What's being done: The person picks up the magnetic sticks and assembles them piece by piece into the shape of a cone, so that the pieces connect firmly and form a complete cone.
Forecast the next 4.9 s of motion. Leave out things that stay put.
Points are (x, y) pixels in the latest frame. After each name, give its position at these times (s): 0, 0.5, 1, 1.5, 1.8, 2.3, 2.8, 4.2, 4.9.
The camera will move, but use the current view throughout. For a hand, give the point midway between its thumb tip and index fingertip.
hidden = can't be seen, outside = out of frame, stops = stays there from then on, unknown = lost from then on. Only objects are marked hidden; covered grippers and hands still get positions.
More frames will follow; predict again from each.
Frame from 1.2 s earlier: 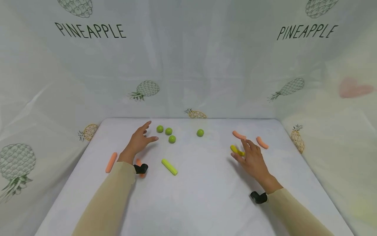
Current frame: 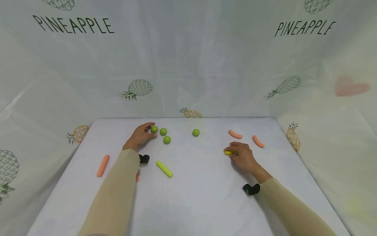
green magnetic ball: (154, 129) (154, 129) (155, 130) (151, 131) (151, 131) (152, 132) (152, 131) (201, 158) (202, 159)
curved yellow magnetic stick: (229, 153) (233, 150) (232, 150) (231, 149) (231, 150) (232, 150) (232, 150) (229, 151) (215, 156)
left hand: (154, 130) (155, 130) (155, 131) (152, 131) (151, 130) (152, 132) (151, 131) (203, 160) (204, 161)
right hand: (231, 154) (235, 150) (232, 150) (231, 151) (231, 151) (232, 151) (232, 151) (233, 153) (219, 159)

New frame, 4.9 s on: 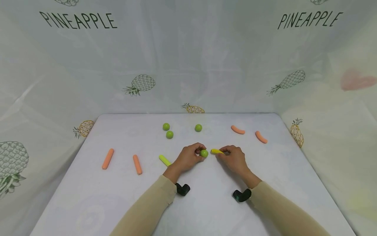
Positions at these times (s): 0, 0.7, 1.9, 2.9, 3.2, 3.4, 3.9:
curved yellow magnetic stick: (217, 151) (214, 154) (204, 163) (200, 162) stops
left hand: (206, 156) (208, 156) (206, 167) (203, 165) stops
right hand: (221, 154) (217, 157) (214, 163) (262, 135) (264, 138) (262, 139) (257, 138)

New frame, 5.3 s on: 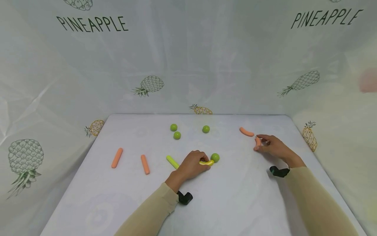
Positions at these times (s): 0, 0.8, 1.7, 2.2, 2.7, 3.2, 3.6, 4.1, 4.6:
curved yellow magnetic stick: (207, 163) (210, 164) (212, 165) (212, 165) (215, 168) (218, 168) (219, 168) (218, 171) (219, 171)
curved orange magnetic stick: (258, 142) (252, 142) (226, 147) (222, 146) (220, 147) (216, 147) stops
left hand: (211, 167) (213, 168) (214, 168) (214, 169) (217, 171) (220, 171) (220, 170) (192, 143) (179, 132)
right hand: (259, 143) (254, 138) (228, 145) (224, 145) (223, 147) (221, 149) (221, 151) (221, 160) (222, 160)

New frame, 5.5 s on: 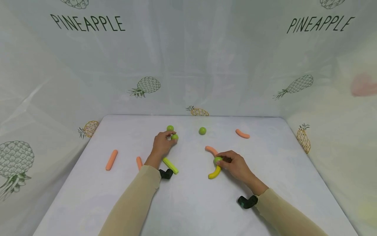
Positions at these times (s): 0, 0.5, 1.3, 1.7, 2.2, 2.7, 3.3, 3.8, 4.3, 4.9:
green magnetic ball: (175, 138) (176, 138) (185, 140) (193, 144) (199, 148) (200, 147) (202, 148) (204, 147) (208, 147) (208, 146)
curved yellow magnetic stick: (216, 173) (216, 173) (215, 173) (216, 173) (216, 173) (216, 174) (215, 173) (212, 174) (207, 173) (208, 171)
left hand: (176, 138) (177, 139) (187, 141) (195, 145) (201, 149) (203, 149) (204, 149) (205, 149) (206, 163) (210, 175)

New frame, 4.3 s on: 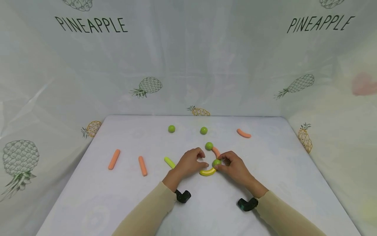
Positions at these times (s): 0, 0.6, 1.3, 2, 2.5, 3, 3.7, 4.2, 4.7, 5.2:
green magnetic ball: (217, 164) (216, 164) (210, 169) (202, 162) hidden hidden hidden hidden hidden hidden
green magnetic ball: (209, 146) (209, 146) (221, 154) (221, 158) (216, 163) stops
curved yellow magnetic stick: (208, 172) (210, 170) (201, 166) (196, 148) (195, 146) (198, 145) stops
curved orange magnetic stick: (216, 153) (216, 152) (220, 165) (212, 166) (207, 166) stops
left hand: (208, 162) (212, 174) (201, 168) (205, 164) (213, 167) stops
right hand: (218, 166) (220, 160) (225, 151) (224, 159) (220, 166) (220, 167) (221, 165) (243, 136) (243, 131) (244, 136)

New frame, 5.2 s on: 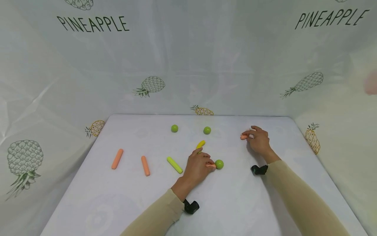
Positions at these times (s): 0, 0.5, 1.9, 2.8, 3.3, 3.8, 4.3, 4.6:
curved yellow magnetic stick: (201, 144) (201, 145) (201, 145) (201, 145) (201, 146) (201, 146) (200, 152) (199, 154)
curved orange magnetic stick: (210, 166) (210, 166) (211, 166) (210, 167) (211, 167) (212, 167) (216, 172) (216, 173)
curved orange magnetic stick: (244, 137) (247, 134) (247, 133) (238, 141) (227, 153) (224, 154) (222, 155) (221, 156)
right hand: (249, 136) (251, 131) (250, 130) (240, 138) (229, 150) (225, 152) (226, 155) (227, 155)

